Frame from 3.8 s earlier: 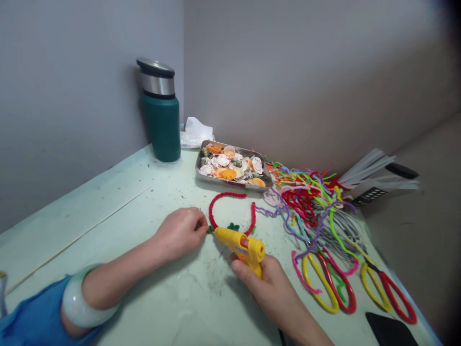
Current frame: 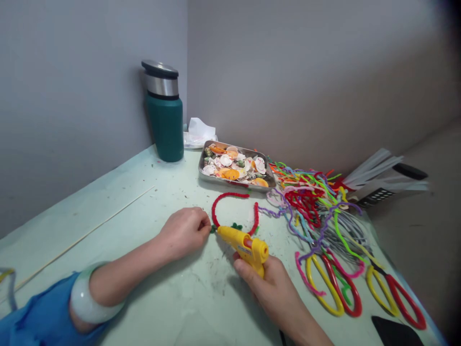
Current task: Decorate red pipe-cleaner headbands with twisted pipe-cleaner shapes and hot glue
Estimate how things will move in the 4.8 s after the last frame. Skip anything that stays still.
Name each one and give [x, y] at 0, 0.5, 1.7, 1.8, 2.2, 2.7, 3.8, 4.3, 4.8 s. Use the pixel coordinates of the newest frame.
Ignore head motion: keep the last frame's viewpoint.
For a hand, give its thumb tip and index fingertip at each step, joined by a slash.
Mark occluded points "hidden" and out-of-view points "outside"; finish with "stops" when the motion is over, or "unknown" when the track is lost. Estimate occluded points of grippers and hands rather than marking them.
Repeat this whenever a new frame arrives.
yellow hot glue gun: [246, 245] [242, 247] [224, 254] [208, 252] [209, 264] [209, 264] [209, 264] [193, 254] [161, 226]
small green and red pipe-cleaner coil: [213, 229] [213, 228] [213, 209] [215, 211] [223, 228] [230, 233] [229, 234] [156, 167] [196, 195]
left hand: [208, 226]/[207, 232] [208, 226]/[207, 231] [213, 209]/[208, 215] [216, 211]/[211, 216] [223, 227]/[216, 233] [230, 236]/[228, 239] [230, 234]/[228, 246] [153, 168]/[153, 177] [193, 186]/[193, 204]
right hand: [237, 260]/[234, 266] [236, 262]/[233, 266] [219, 271]/[225, 260] [211, 273]/[218, 251] [233, 236]/[227, 227] [238, 243]/[231, 238] [234, 243]/[233, 238] [210, 272]/[207, 260] [171, 217]/[169, 222]

